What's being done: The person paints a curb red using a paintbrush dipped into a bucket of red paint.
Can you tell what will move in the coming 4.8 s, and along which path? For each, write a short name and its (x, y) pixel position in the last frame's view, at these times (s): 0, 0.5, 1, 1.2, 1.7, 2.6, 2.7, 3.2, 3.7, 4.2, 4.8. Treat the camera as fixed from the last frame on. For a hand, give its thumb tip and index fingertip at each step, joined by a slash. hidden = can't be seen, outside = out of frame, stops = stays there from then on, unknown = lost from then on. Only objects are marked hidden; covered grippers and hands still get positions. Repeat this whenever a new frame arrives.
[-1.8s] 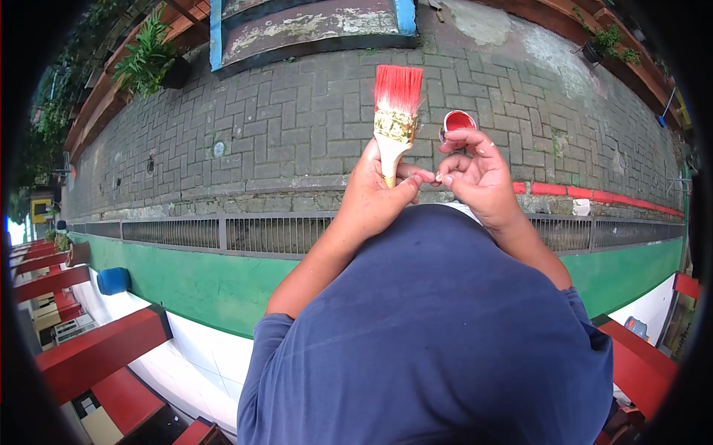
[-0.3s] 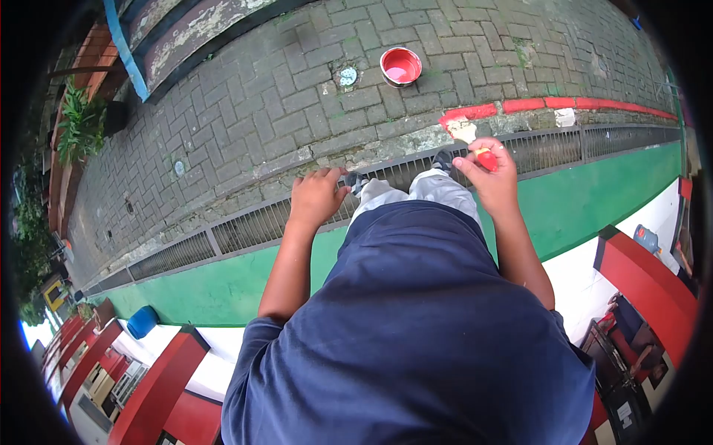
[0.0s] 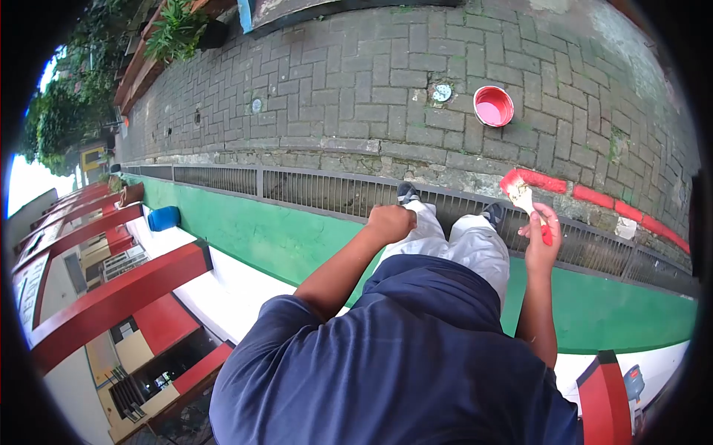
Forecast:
paintbrush with red bristles and pale handle: (524, 200) (561, 178) (532, 149) (516, 115) (487, 109) (499, 119) (500, 118) (506, 156) (512, 174) (505, 171) (513, 168)
left hand: (413, 227)/(409, 226) (431, 273)/(426, 272) (425, 301)/(422, 307) (451, 234)/(452, 240) (466, 203)/(465, 202) (475, 203)/(474, 203) (475, 204)/(474, 204) (475, 206)/(475, 207) (475, 210)/(474, 212) stops
right hand: (534, 213)/(534, 205) (571, 183)/(573, 173) (539, 152)/(537, 150) (519, 116)/(519, 116) (488, 103)/(492, 105) (501, 120)/(504, 118) (504, 121)/(506, 119) (516, 161)/(513, 159) (512, 174)/(514, 174) (507, 171)/(509, 171) (509, 169)/(512, 169)

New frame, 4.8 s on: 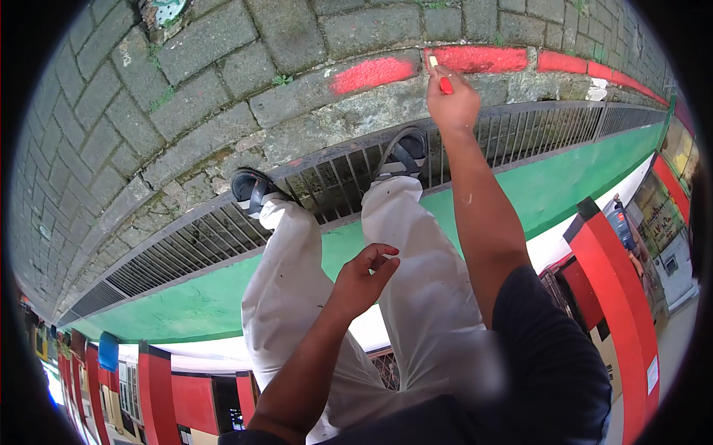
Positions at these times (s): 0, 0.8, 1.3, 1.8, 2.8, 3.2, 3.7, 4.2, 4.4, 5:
paintbrush with red bristles and pale handle: (436, 68) (415, 70) (433, 68) outside outside outside outside outside outside (408, 82)
left hand: (395, 262)/(392, 254) (402, 257)/(401, 250) (393, 239)/(388, 261) (393, 231)/(393, 243) (393, 231)/(394, 252) (394, 231)/(395, 251) (395, 231)/(395, 252) (395, 232)/(392, 254) (396, 234)/(394, 254) (401, 258)/(396, 274)
right hand: (423, 75)/(430, 71) (421, 70)/(422, 69) (434, 70)/(439, 68) outside outside outside outside outside outside (422, 85)/(419, 84)

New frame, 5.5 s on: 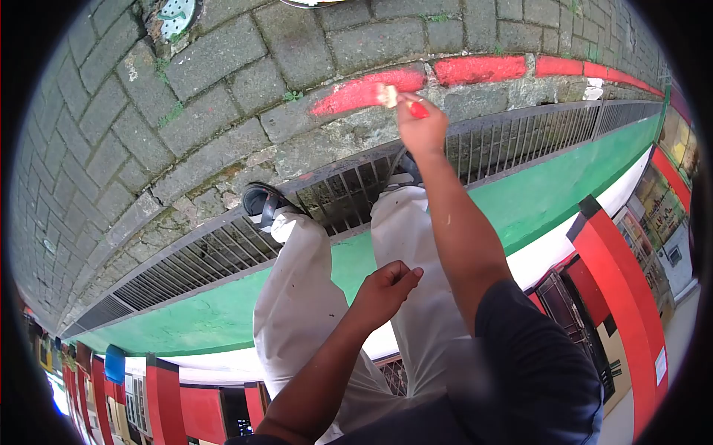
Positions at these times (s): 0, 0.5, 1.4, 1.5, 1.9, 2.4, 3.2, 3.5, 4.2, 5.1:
paintbrush with red bristles and pale handle: (393, 98) (441, 75) (459, 91) (416, 97) (401, 110) (370, 103) (377, 101) (341, 108) (333, 108) (291, 144)
left hand: (419, 270)/(411, 287) (420, 271)/(412, 286) (436, 275)/(424, 289) (437, 274)/(425, 288) (436, 273)/(423, 288) (432, 282)/(418, 294) (416, 321)/(407, 319) (415, 326)/(405, 321) (419, 323)/(410, 320) (417, 317)/(410, 313)
right hand: (400, 99)/(403, 96) (442, 73)/(446, 71) (459, 94)/(464, 90) (422, 105)/(424, 97) (409, 113)/(409, 107) (377, 107)/(377, 103) (374, 110)/(379, 103) (348, 109)/(352, 102) (346, 103)/(350, 101) (298, 149)/(301, 141)

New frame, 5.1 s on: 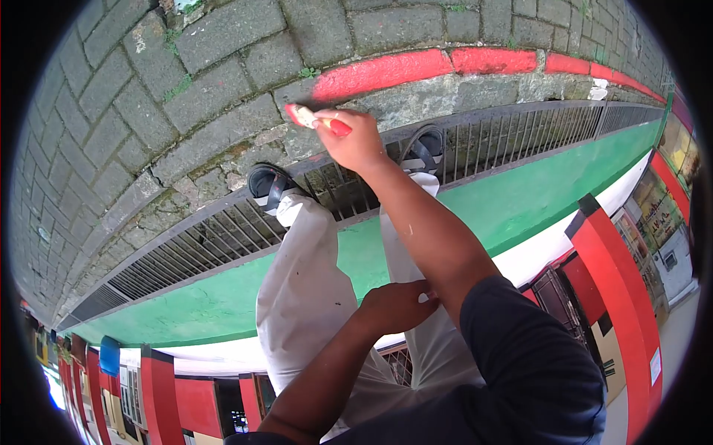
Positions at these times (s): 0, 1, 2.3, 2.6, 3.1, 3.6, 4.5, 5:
paintbrush with red bristles and pale handle: (310, 118) (344, 102) outside outside (347, 99) (286, 126) (292, 120) (279, 125)
left hand: (437, 300)/(427, 298) (454, 302)/(443, 299) (455, 304)/(447, 295) (454, 303)/(446, 298) (440, 320)/(435, 306) (415, 330)/(413, 311) (320, 233)/(297, 217) (327, 237)/(315, 244)
right hand: (317, 124)/(320, 115) (345, 112)/(348, 105) outside outside (366, 100)/(363, 94) (292, 138)/(294, 130) (299, 134)/(300, 124) (285, 137)/(286, 128)

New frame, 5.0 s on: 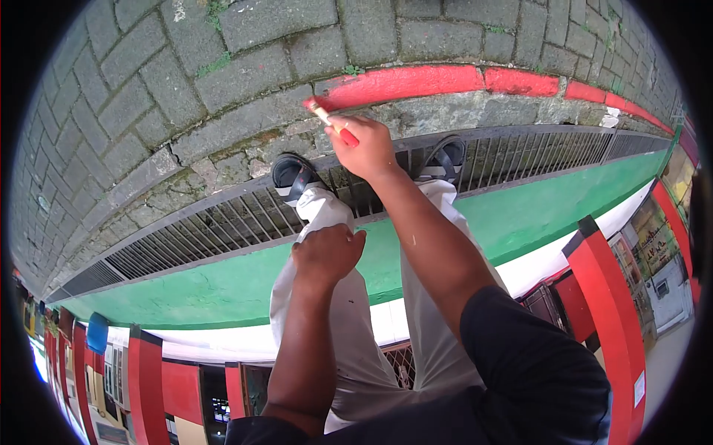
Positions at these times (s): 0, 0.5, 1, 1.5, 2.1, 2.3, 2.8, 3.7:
paintbrush with red bristles and pale handle: (325, 118) (330, 126) outside outside (477, 37) (382, 103) (337, 104) (380, 95)
left hand: (362, 234)/(345, 239) (374, 246)/(360, 251) (401, 243)/(391, 242) (405, 244)/(395, 240) (397, 248)/(391, 245) (390, 251)/(384, 249) (378, 256)/(374, 256) (378, 258)/(374, 257)
right hand: (331, 130)/(332, 122) (337, 140)/(339, 128) outside outside (527, 65)/(509, 49) (406, 104)/(401, 99) (338, 117)/(343, 108) (382, 94)/(388, 91)

